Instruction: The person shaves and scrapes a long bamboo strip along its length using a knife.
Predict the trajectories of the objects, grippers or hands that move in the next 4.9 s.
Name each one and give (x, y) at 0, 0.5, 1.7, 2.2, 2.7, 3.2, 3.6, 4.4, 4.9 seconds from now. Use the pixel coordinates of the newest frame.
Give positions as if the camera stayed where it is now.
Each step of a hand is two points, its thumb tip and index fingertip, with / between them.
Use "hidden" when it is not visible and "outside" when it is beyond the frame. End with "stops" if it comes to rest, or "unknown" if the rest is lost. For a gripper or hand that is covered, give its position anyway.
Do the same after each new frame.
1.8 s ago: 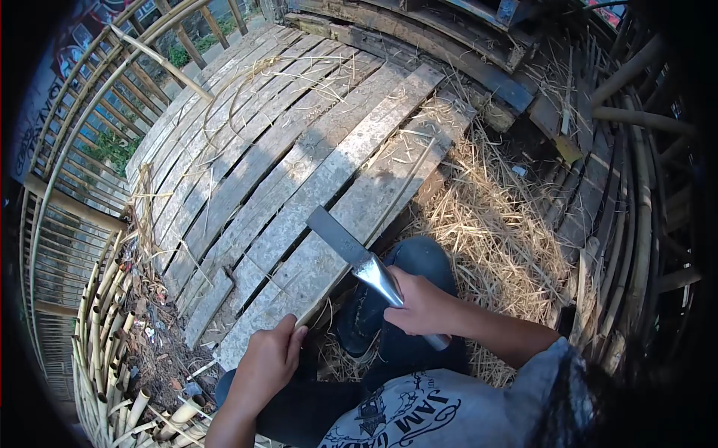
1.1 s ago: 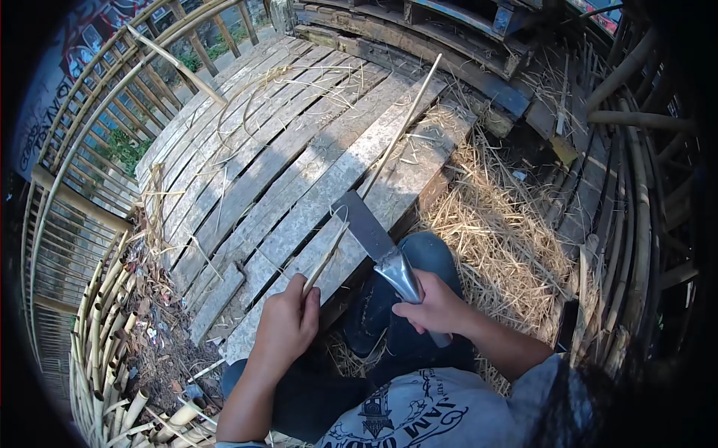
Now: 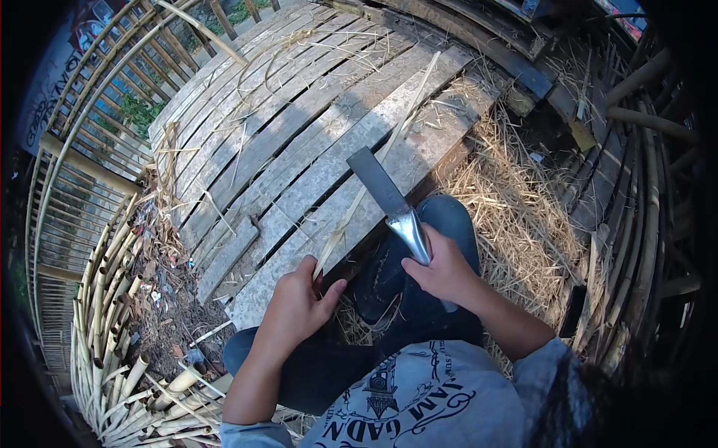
steel knife with shiny tubular handle: (403, 223) (379, 257) (423, 212) (398, 220) (405, 215) (389, 220) (392, 212) (365, 242) (356, 253)
long thin bamboo strip: (376, 168) (364, 164) (370, 205) (345, 203) (333, 220) (334, 220) stops
left hand: (339, 282)/(316, 282) (323, 275)/(304, 280) (313, 268)/(299, 278) (285, 274)/(270, 289) (270, 291)/(258, 302) (277, 292)/(264, 306) stops
right hand: (405, 261)/(410, 239) (391, 293)/(383, 272) (429, 243)/(430, 222) (392, 248)/(396, 243) (401, 232)/(404, 220) (390, 248)/(387, 237) (389, 237)/(386, 222) (373, 262)/(372, 248) (365, 278)/(368, 262)

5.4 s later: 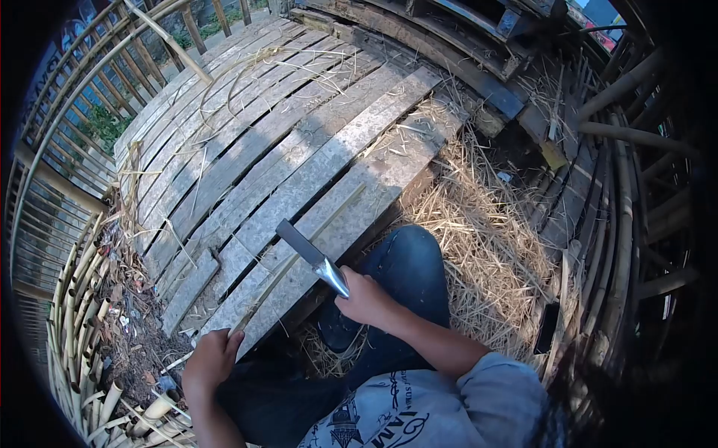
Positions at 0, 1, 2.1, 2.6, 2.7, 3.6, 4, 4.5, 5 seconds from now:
steel knife with shiny tubular handle: (329, 273) (360, 246) (367, 230) (365, 231) (355, 244) (357, 241) (353, 248) (341, 264) (341, 252)
long thin bamboo strip: (296, 255) (290, 259) stops
right hand: (340, 296)/(343, 282) (355, 270)/(357, 255) (359, 252)/(361, 233) (357, 261)/(357, 245) (354, 268)/(353, 253) (350, 265)/(353, 252) (356, 276)/(356, 262) (348, 293)/(348, 279) (345, 278)/(348, 264)

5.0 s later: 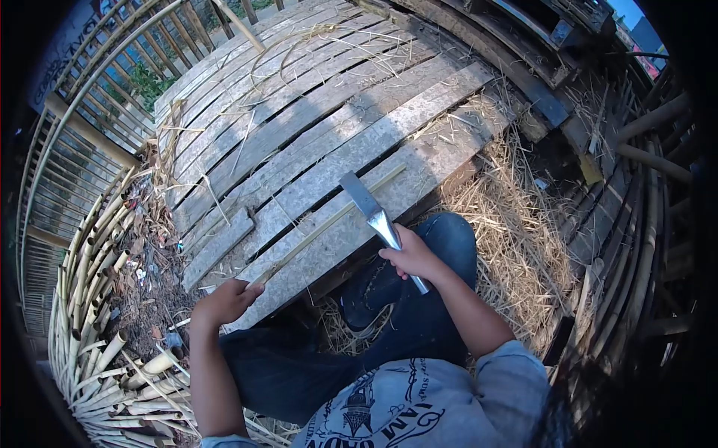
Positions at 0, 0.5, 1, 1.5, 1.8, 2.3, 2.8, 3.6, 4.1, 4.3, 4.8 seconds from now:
steel knife with shiny tubular handle: (383, 226) (381, 229) (360, 246) (370, 235) (364, 240) (351, 253) (360, 251) (344, 267) (353, 280) (366, 254) (355, 262)
long thin bamboo strip: (326, 223) (332, 222) (337, 218) (335, 218) (331, 226) (336, 221) (345, 216) (346, 213) (343, 214) (348, 214) (350, 218)
left hand: (263, 288)/(245, 306) (273, 287)/(254, 308) (278, 286)/(260, 304) (271, 281)/(251, 301) (271, 285)/(253, 304) (273, 286)/(256, 303) (277, 284)/(259, 307) (290, 282)/(266, 298) (281, 286)/(259, 303) (290, 288)/(268, 303) (297, 285)/(275, 297)
right hand: (383, 253)/(387, 239) (377, 253)/(381, 240) (364, 271)/(367, 257) (369, 259)/(374, 251) (366, 266)/(371, 259) (355, 279)/(359, 269) (359, 278)/(364, 269) (335, 293)/(338, 287) (356, 312)/(357, 297) (354, 282)/(363, 271) (353, 291)/(357, 277)

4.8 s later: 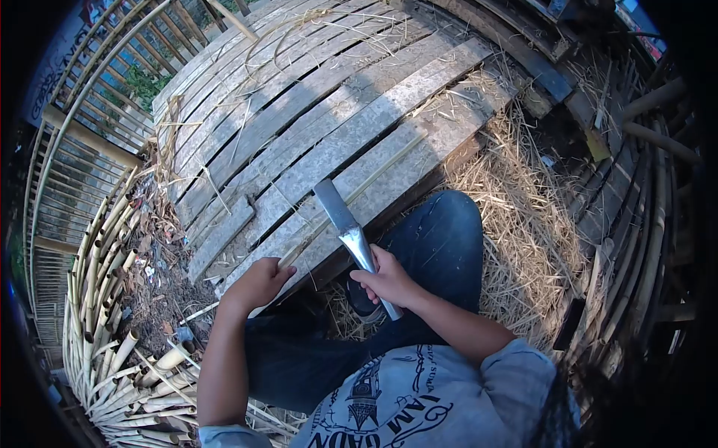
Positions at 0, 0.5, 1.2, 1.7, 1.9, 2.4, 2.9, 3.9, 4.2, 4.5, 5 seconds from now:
steel knife with shiny tubular handle: (356, 244) (353, 261) (366, 257) (371, 243) (362, 229) (399, 198) (379, 212) (333, 248) (391, 198) (365, 221) (406, 194)
long thin bamboo strip: (349, 199) (358, 197) (362, 192) (364, 193) (356, 198) (350, 198) (354, 198) (350, 202) (351, 197) (346, 198) (341, 199)
left hand: (296, 270)/(276, 283) (305, 268)/(285, 281) (309, 271)/(286, 278) (309, 278)/(290, 282) (302, 270)/(282, 281) (293, 266)/(272, 281) (294, 271)/(270, 288) (293, 275)/(270, 293) (290, 267)/(268, 284) (284, 268)/(263, 281) (273, 265)/(253, 278)
right hand: (354, 274)/(358, 260) (356, 292)/(357, 275) (367, 290)/(370, 277) (357, 275)/(369, 259) (361, 260)/(367, 246) (393, 223)/(406, 207) (384, 236)/(394, 219) (354, 275)/(353, 248) (398, 229)/(406, 209) (384, 249)/(388, 226) (404, 221)/(416, 205)

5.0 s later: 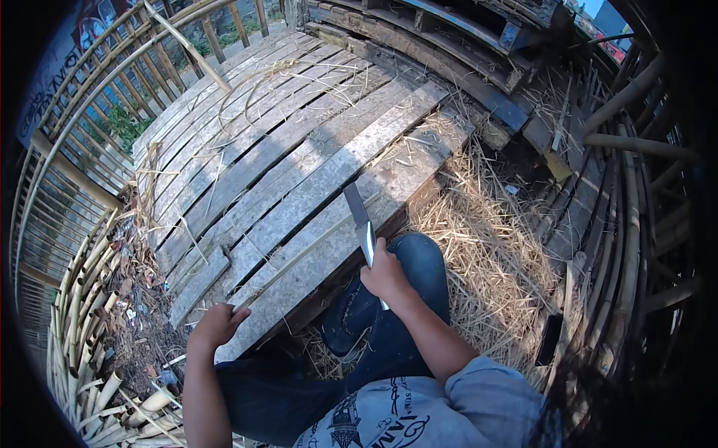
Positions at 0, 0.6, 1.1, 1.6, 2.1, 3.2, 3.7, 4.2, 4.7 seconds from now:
steel knife with shiny tubular handle: (367, 241) (309, 286) (335, 269) (352, 255) (360, 248) (353, 269) (357, 263) (356, 262) (337, 279)
left hand: (249, 311)/(231, 323) (256, 315)/(237, 329) (263, 314)/(241, 331) (262, 315)/(241, 337) (260, 315)/(236, 332) (253, 320)/(231, 334) (261, 315)/(237, 331) stops
right hand: (367, 266)/(377, 250) (326, 307)/(328, 288) (342, 297)/(351, 279) (352, 281)/(364, 264) (357, 274)/(370, 259) (357, 293)/(364, 279) (360, 287)/(369, 271) (360, 284)/(367, 268) (344, 303)/(351, 285)

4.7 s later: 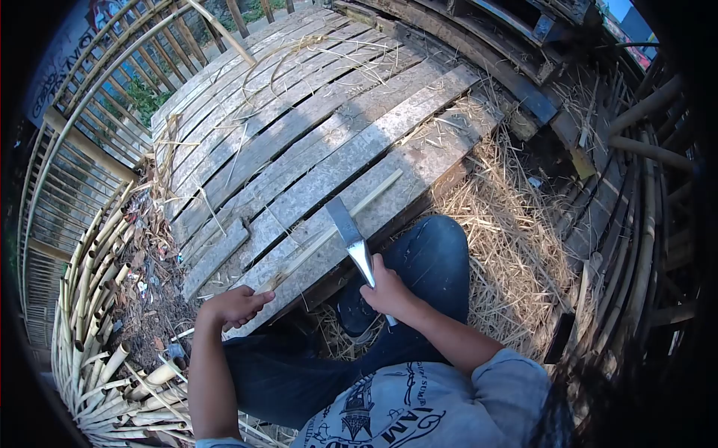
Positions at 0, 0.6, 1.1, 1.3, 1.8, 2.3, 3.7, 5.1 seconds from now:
steel knife with shiny tubular handle: (360, 256) (350, 257) (354, 233) (330, 258) (355, 243) (394, 208) (394, 228) (382, 231)
left hand: (275, 292)/(253, 311) (282, 286)/(258, 307) (277, 280)/(256, 297) (274, 284)/(253, 301) (277, 282)/(254, 299) (272, 285)/(249, 302) (272, 291)/(251, 306) (273, 291)/(252, 309)
right hand: (366, 282)/(374, 264) (362, 288)/(368, 266) (361, 264)/(371, 239) (349, 280)/(352, 257) (368, 273)/(374, 253) (405, 235)/(409, 217) (391, 255)/(404, 237) (389, 263)/(398, 243)

